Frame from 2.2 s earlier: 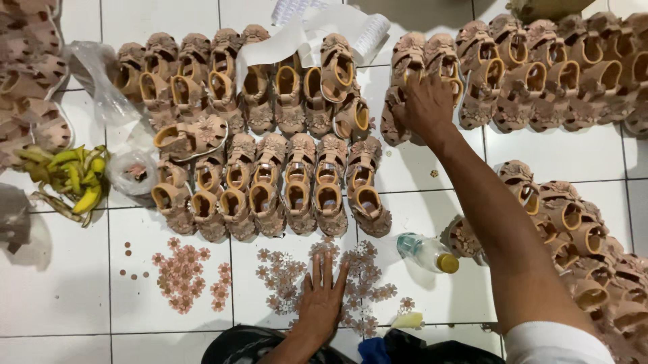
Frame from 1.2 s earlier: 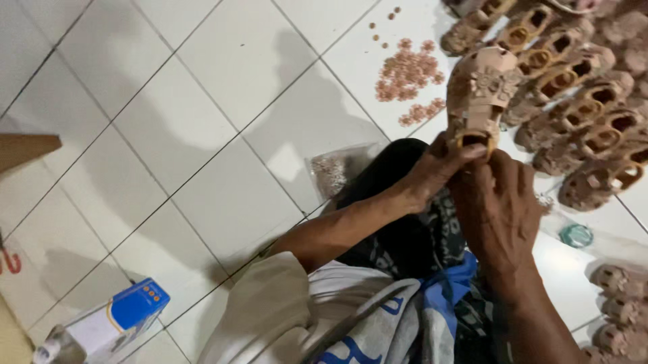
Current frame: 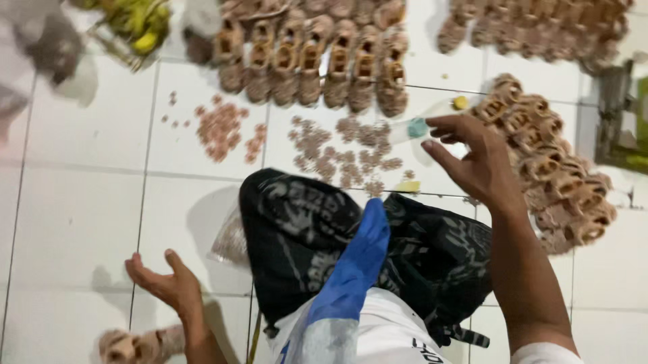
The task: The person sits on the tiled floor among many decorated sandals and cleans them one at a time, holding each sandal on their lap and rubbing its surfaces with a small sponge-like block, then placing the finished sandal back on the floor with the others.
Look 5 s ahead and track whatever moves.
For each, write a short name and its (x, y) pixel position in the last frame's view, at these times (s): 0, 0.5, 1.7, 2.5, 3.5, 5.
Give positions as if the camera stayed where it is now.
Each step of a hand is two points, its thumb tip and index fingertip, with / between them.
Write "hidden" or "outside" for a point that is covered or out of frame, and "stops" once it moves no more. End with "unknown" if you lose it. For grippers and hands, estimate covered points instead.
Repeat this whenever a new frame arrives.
pink flower sandal: outside outside (378, 106) (355, 142) (288, 147) (280, 192)
pink flower sandal: hidden (457, 27) (417, 171) (403, 218) (347, 227) (335, 236)
pale yellow sponge block: (407, 186) (407, 186) (407, 186) (407, 186) (407, 186) (342, 203)
left hand: (167, 248)/(130, 249) (329, 150)/(322, 128) (371, 104)/(395, 101) (329, 161)/(378, 147) (269, 151)/(308, 136) (308, 198)/(257, 184)
right hand: (430, 146)/(433, 125) (463, 65)/(480, 51) (427, 169)/(444, 145) (395, 223)/(433, 216) (339, 239)/(350, 224) (346, 209)/(344, 183)

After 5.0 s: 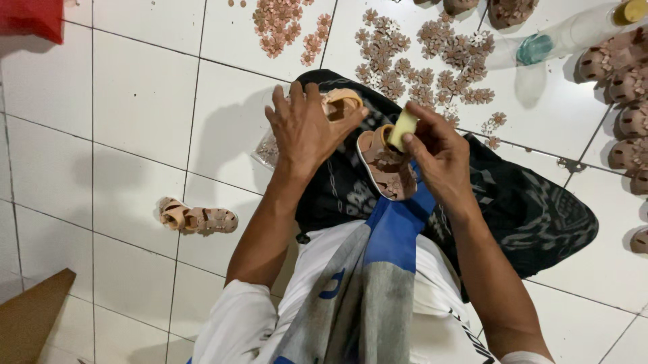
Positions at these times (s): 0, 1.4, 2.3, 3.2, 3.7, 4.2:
pink flower sandal: (334, 104) (320, 98) (315, 96) (311, 95) (244, 108) (228, 106)
pale yellow sponge block: (403, 129) (391, 103) (347, 86) (335, 83) (435, 116) (413, 164)
left hand: (364, 116)/(309, 89) (325, 104)/(311, 87) (328, 103)/(314, 86) (331, 105)/(314, 84) (251, 107)/(235, 102) (400, 173)/(374, 122)
right hand: (406, 138)/(413, 104) (397, 106)/(404, 91) (362, 98)/(362, 90) (349, 100)/(346, 90) (444, 119)/(449, 107) (424, 163)/(421, 156)

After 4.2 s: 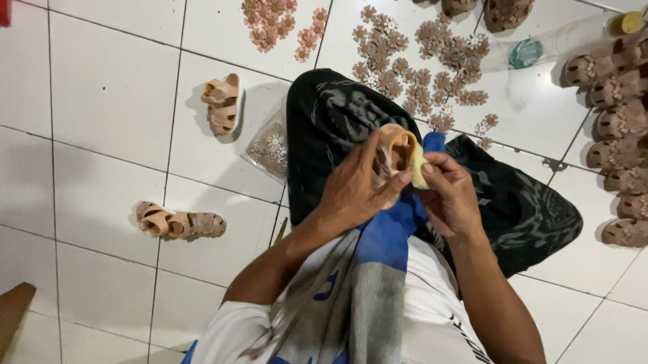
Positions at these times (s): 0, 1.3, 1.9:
pink flower sandal: (393, 160) (342, 106) (344, 108)
pale yellow sponge block: (418, 168) (376, 106) (375, 122)
left hand: (410, 180)/(381, 126) (342, 110)/(325, 85) (341, 110)/(325, 91)
right hand: (427, 167)/(423, 159) (376, 112)/(386, 98) (380, 127)/(385, 116)

